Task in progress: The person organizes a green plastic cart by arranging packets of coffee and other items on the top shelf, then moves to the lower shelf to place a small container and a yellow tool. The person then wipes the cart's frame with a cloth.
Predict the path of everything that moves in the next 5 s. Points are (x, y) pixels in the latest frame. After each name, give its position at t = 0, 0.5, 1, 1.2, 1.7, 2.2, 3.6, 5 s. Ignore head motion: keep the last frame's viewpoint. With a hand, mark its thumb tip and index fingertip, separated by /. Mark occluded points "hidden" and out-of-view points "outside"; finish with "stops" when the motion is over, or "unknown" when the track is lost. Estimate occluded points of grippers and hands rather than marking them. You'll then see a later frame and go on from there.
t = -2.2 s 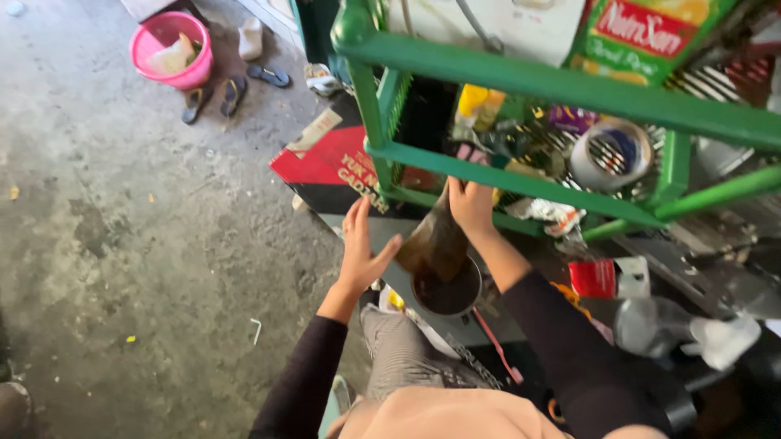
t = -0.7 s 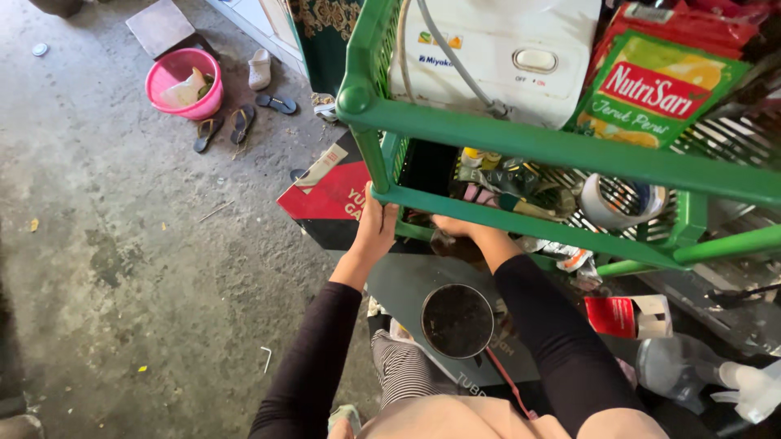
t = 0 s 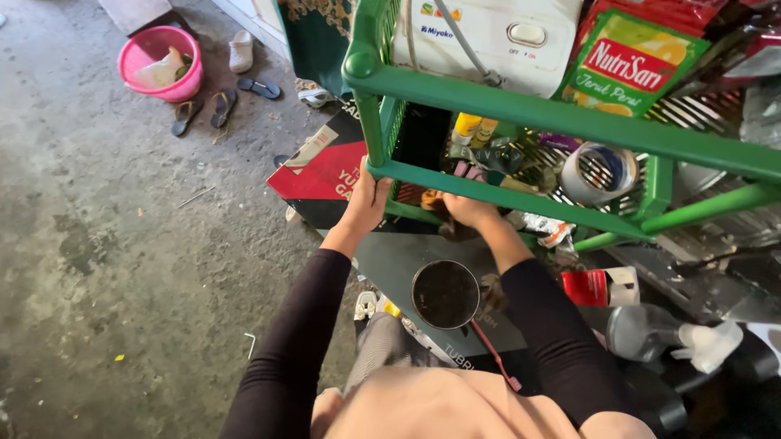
brown cloth: (442, 210) (487, 228) (501, 273) stops
round tin with green-yellow lid: hidden (459, 177) (459, 177) (451, 180) (458, 224) (393, 250) (392, 261) (392, 261)
small red packet: hidden hidden hidden hidden hidden hidden (508, 351) (482, 382)
left hand: (388, 179)/(383, 156) (393, 174)/(386, 153) (392, 175)/(385, 156) (392, 175)/(381, 154) (389, 233)/(358, 209) (408, 275)/(378, 231) (396, 296)/(381, 247) (389, 357)/(379, 326)
right hand: (447, 190)/(448, 178) (489, 208)/(484, 214) (469, 206)/(482, 207) (441, 197)/(460, 157) (476, 207)/(454, 213) (442, 187)/(440, 197) (507, 349)/(519, 344) (486, 386)/(480, 377)

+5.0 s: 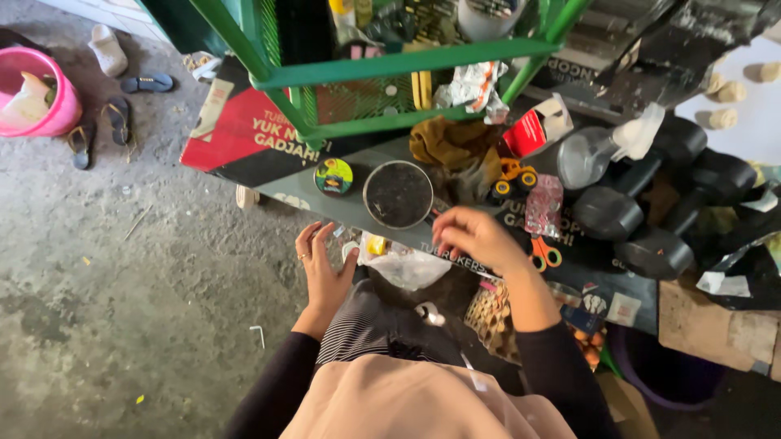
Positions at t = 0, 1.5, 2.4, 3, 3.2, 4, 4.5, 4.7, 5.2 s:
yellow citrus squeezer: (421, 89) (424, 94) (558, 206) (551, 191) stops
bunch of silver foil pill strips: (473, 85) (473, 85) (473, 85) (473, 85) (473, 85) (473, 92) (487, 88) (488, 92) (495, 118)
left hand: (353, 251)/(331, 227) (313, 167)/(292, 149) (383, 132)/(383, 116) (406, 89)/(399, 64) (423, 70)/(415, 58) (466, 69)/(463, 68) (495, 71)/(475, 67) (483, 64)/(479, 72) (480, 130)/(476, 122)
right hand: (445, 235)/(438, 231) (449, 138)/(450, 96) (536, 265)/(550, 237) (521, 249)/(541, 219) (519, 248)/(544, 221) (534, 261)/(544, 242) (557, 271)/(566, 251) (555, 275)/(563, 255) (556, 268)/(562, 249)

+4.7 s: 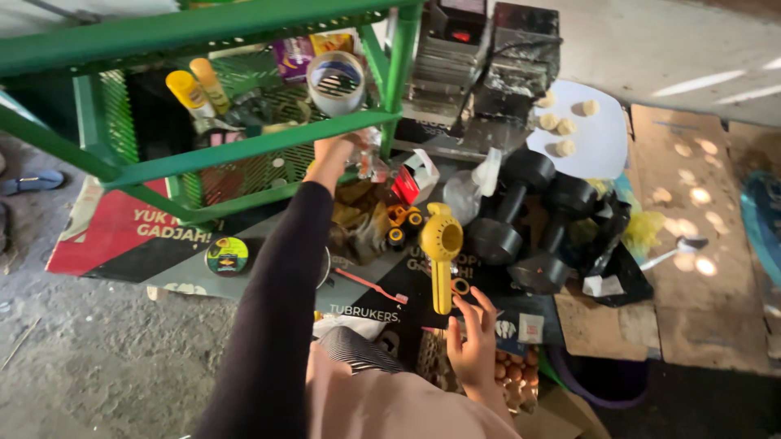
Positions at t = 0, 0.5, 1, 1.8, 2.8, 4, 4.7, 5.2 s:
bunch of silver foil pill strips: (366, 155) (359, 186) (440, 282) (585, 303) (575, 274) stops
pink hand fan and green-handled scoop bunch: hidden (348, 131) (348, 131) (348, 131) (348, 131) (326, 175) (557, 309) (633, 268)
left hand: (364, 126)/(363, 133) (362, 192)/(358, 184) (432, 318)/(429, 299) (466, 334)/(468, 293) (351, 157)/(343, 147) (333, 191)/(330, 183) (463, 362)/(474, 298) (468, 343)/(480, 305)
right hand: (453, 318)/(456, 299) (451, 312)/(453, 294) (438, 300)/(451, 264) (585, 293)/(624, 313) (520, 283)/(556, 279) (438, 282)/(445, 271) (537, 322)/(536, 306) (609, 278)/(644, 281)

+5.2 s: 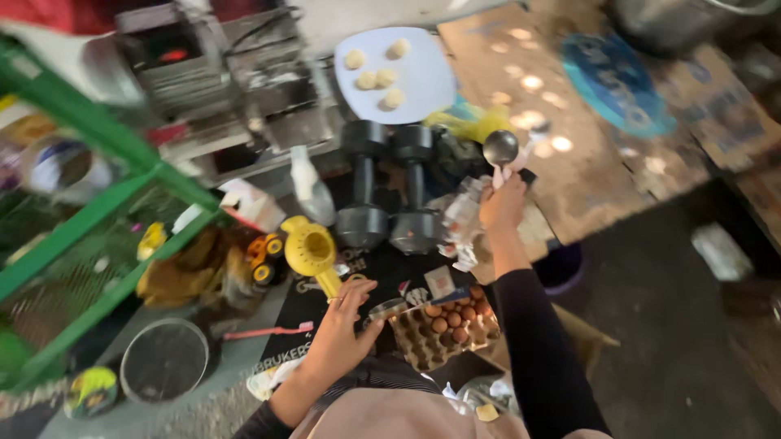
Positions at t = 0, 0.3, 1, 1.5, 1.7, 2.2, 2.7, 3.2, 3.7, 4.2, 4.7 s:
pink hand fan and green-handled scoop bunch: (504, 165) (493, 143) (487, 156) (480, 154) (461, 154) (445, 182) stops
yellow and silver wrapper: (151, 240) (151, 240) (151, 240) (178, 230) (182, 228) (98, 297) (101, 344) (93, 383) (70, 407) outside outside
small white bottle: (187, 218) (187, 218) (187, 218) (187, 218) (187, 218) (187, 218) (202, 221) (166, 243) hidden hidden hidden
left hand: (381, 323)/(374, 283) (361, 317)/(350, 284) (139, 251)/(136, 238) (174, 227)/(165, 217) (172, 225)/(175, 225) (105, 289)/(101, 298) (108, 335)/(109, 339) (101, 371)/(98, 379) (80, 394)/(78, 399) (64, 435)/outside (72, 431)/(73, 437)
right hand: (493, 184)/(521, 170) (473, 164)/(500, 141) (467, 176)/(504, 159) (476, 187)/(507, 166) (459, 193)/(475, 181) (190, 272)/(177, 260) (198, 227)/(198, 211) (158, 242)/(156, 235) (149, 200)/(170, 201) (142, 204)/(156, 198) (120, 235)/(125, 225)

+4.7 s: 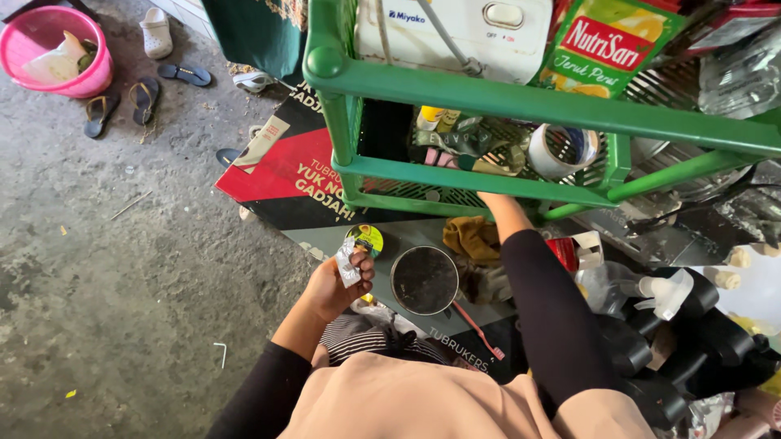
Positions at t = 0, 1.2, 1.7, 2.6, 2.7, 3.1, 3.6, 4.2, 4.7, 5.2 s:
brown cloth: (473, 249) (473, 249) (473, 249) (473, 249) (473, 249) (473, 249) (557, 266) outside outside (659, 400)
yellow and silver wrapper: (349, 262) (353, 356) (389, 344) hidden hidden hidden hidden hidden hidden hidden
clear spray bottle with white trigger: (630, 290) (630, 290) (630, 290) (630, 290) (630, 290) (630, 290) (630, 290) (660, 298) (707, 347) (448, 308)
left hand: (352, 256)/(352, 262) (349, 362)/(356, 361) (377, 355)/(363, 346) (346, 361)/(349, 354) (345, 357)/(347, 349) (349, 313)/(346, 303) (470, 298)/(471, 296) (659, 305)/(682, 278) (741, 358)/(758, 318) (502, 302)/(478, 267)
right hand: (464, 162)/(469, 159) (373, 373)/(369, 365) (385, 342)/(385, 339) (381, 353)/(377, 339) (370, 382)/(364, 370) (489, 273)/(497, 250) (571, 295)/(593, 276) outside outside (651, 413)/(683, 407)

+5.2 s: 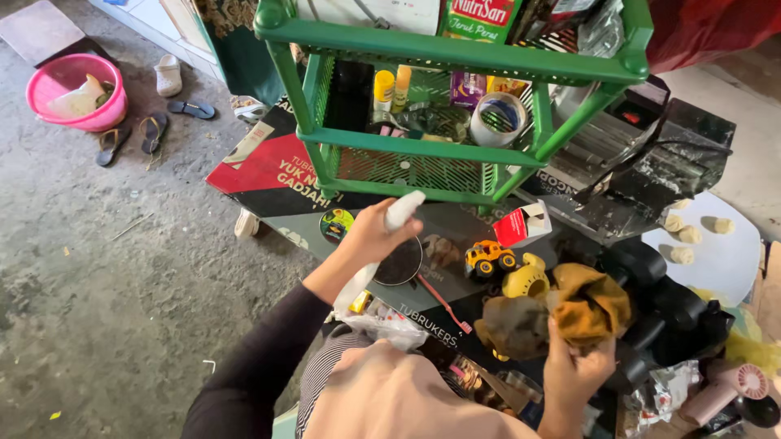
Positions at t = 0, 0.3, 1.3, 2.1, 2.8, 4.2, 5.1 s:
brown cloth: (565, 312) (543, 310) (492, 285) (433, 197) (393, 178) (333, 164) (415, 177)
clear spray bottle with white trigger: (378, 244) (384, 219) (310, 193) (266, 153) (252, 124) stops
left hand: (420, 229)/(405, 207) (420, 207)/(406, 197) (334, 177)/(324, 173) (288, 145)/(271, 125) (303, 122)/(264, 90) (306, 103)/(302, 91) (309, 95)/(305, 81)
right hand: (554, 319)/(581, 311) (534, 318)/(560, 306) (481, 294)/(501, 279) (430, 158)/(439, 149) (386, 142)/(383, 138) (328, 170)/(335, 166) (404, 130)/(405, 128)

